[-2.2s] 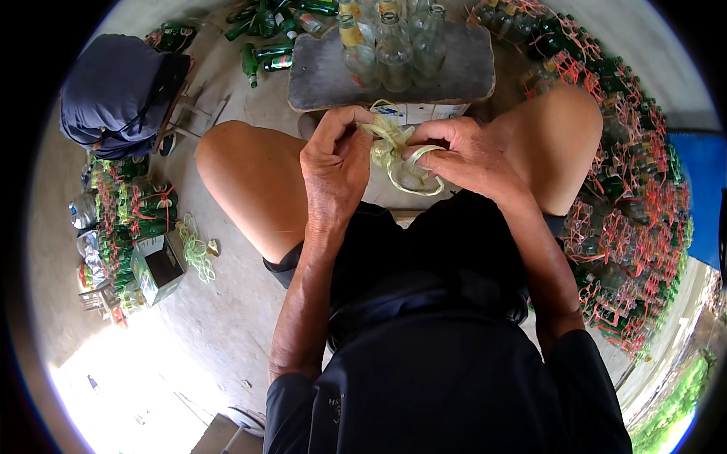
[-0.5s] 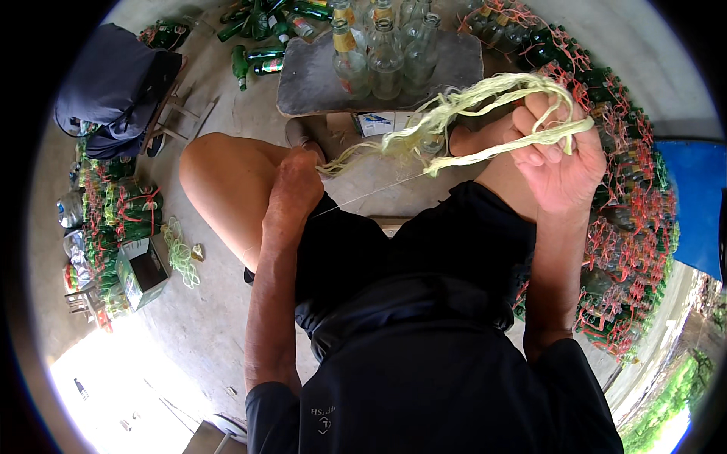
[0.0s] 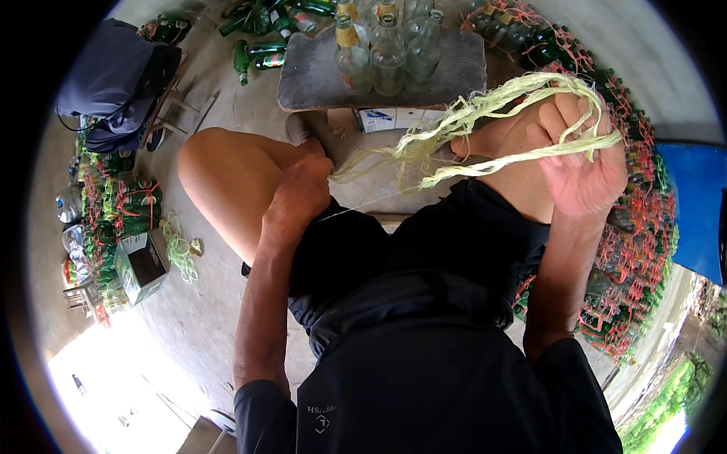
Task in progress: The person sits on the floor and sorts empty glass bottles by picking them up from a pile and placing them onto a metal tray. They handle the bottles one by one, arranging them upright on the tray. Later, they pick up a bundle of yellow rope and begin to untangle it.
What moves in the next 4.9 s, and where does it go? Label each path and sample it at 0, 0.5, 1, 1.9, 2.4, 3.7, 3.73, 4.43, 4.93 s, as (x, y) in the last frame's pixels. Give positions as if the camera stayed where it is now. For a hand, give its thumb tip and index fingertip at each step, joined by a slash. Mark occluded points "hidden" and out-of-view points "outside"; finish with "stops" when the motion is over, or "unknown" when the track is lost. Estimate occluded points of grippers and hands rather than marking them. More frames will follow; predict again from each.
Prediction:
tangled yellow rope: (471, 118) (474, 118) (456, 129) (467, 139) (407, 113) (361, 134) (361, 135) (384, 154) (380, 150)
left hand: (318, 179)/(329, 167) (421, 146)/(417, 117) (320, 114)/(324, 127) (429, 148)/(433, 102) (342, 102)/(352, 95) (323, 125)/(333, 113) (326, 128)/(335, 113) (374, 153)/(387, 150) (367, 149)/(390, 150)
right hand: (606, 118)/(599, 147) (563, 119)/(543, 131) (597, 138)/(586, 155) (520, 137)/(500, 146) (535, 113)/(502, 104) (421, 135)/(413, 133) (421, 132)/(413, 133) (402, 98)/(397, 103) (418, 152)/(423, 134)

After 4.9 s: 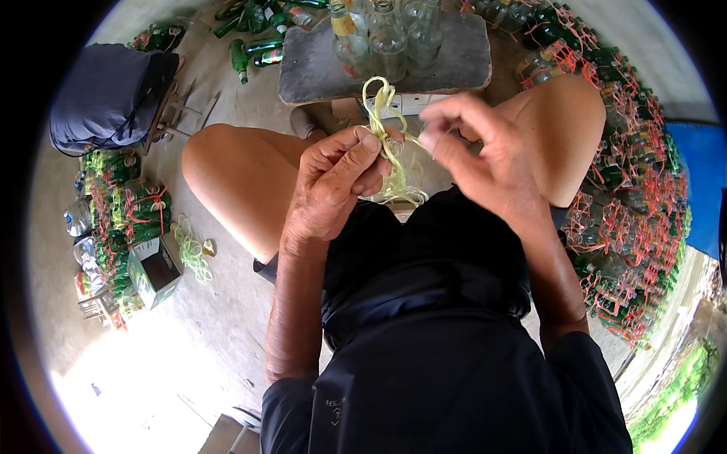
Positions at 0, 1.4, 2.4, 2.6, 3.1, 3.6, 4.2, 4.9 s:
tangled yellow rope: (386, 138) (392, 141) (405, 149) (406, 149) (416, 154) (417, 161) (417, 164) (408, 162)
left hand: (373, 138)/(397, 138) (386, 148)/(399, 126) (392, 152)/(405, 139) (394, 154)/(404, 143) (403, 160)/(408, 147) (392, 153)/(408, 156) (398, 147)/(410, 156) (388, 144)/(401, 155)
right hand: (427, 138)/(430, 119) (414, 187)/(414, 170) (424, 161)/(424, 155) (424, 158)/(427, 148) (426, 137)/(431, 140) (434, 128)/(435, 143) (420, 160)/(424, 167) (415, 179)/(416, 165)

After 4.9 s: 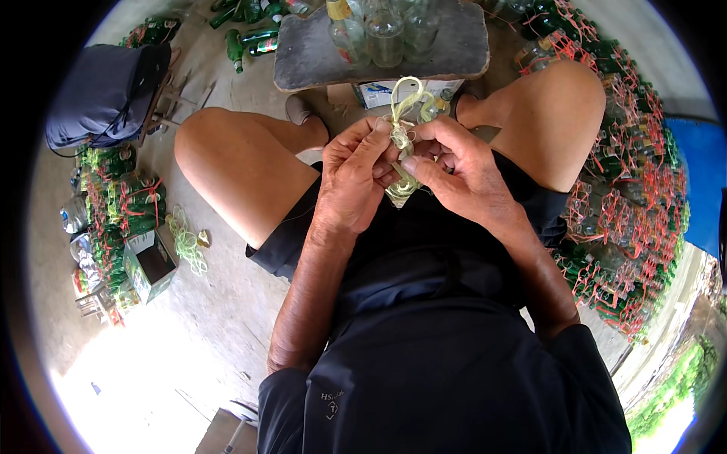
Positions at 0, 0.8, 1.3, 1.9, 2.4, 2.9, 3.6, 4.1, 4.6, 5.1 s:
tangled yellow rope: (403, 141) (416, 146) (415, 149) (410, 140) (416, 139) (423, 130) (411, 127) (380, 118) (386, 119) (405, 145)
left hand: (382, 122)/(395, 133) (408, 142)/(413, 134) (394, 133)/(396, 127) (368, 114)/(373, 113) (359, 112)/(361, 107) (331, 113)/(334, 109) (331, 110)/(342, 105) (353, 107)/(383, 93) (367, 116)/(388, 98) (393, 135)/(397, 113)
right hand: (411, 159)/(411, 145) (444, 123)/(434, 136) (438, 112)/(430, 121) (435, 128)/(434, 140) (471, 103)/(476, 126) (503, 75)/(516, 110) (480, 96)/(480, 88) (390, 157)/(400, 130) (395, 150)/(401, 137) (421, 128)/(420, 138)

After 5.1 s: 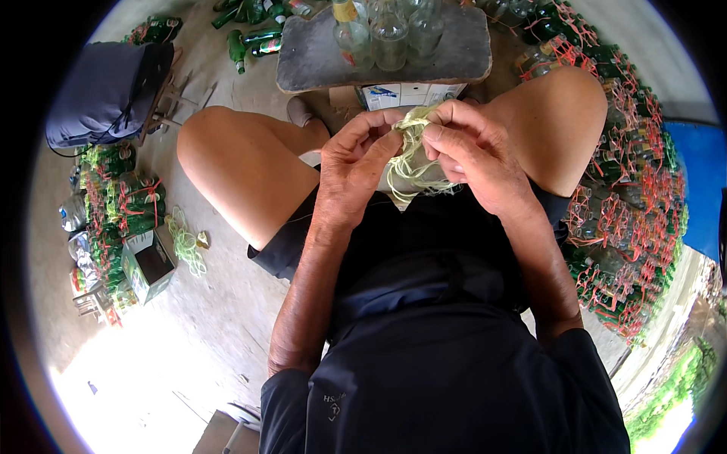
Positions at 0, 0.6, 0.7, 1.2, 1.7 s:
tangled yellow rope: (411, 148) (422, 154) (421, 156) (428, 153) (425, 145)
left hand: (399, 138)/(403, 116) (410, 142)/(413, 133) (408, 144)/(411, 140) (413, 156)/(417, 147) (404, 150)/(409, 144)
right hand: (428, 131)/(427, 141) (435, 123)/(438, 133) (438, 118)/(439, 129) (466, 87)/(469, 103) (497, 80)/(490, 88)

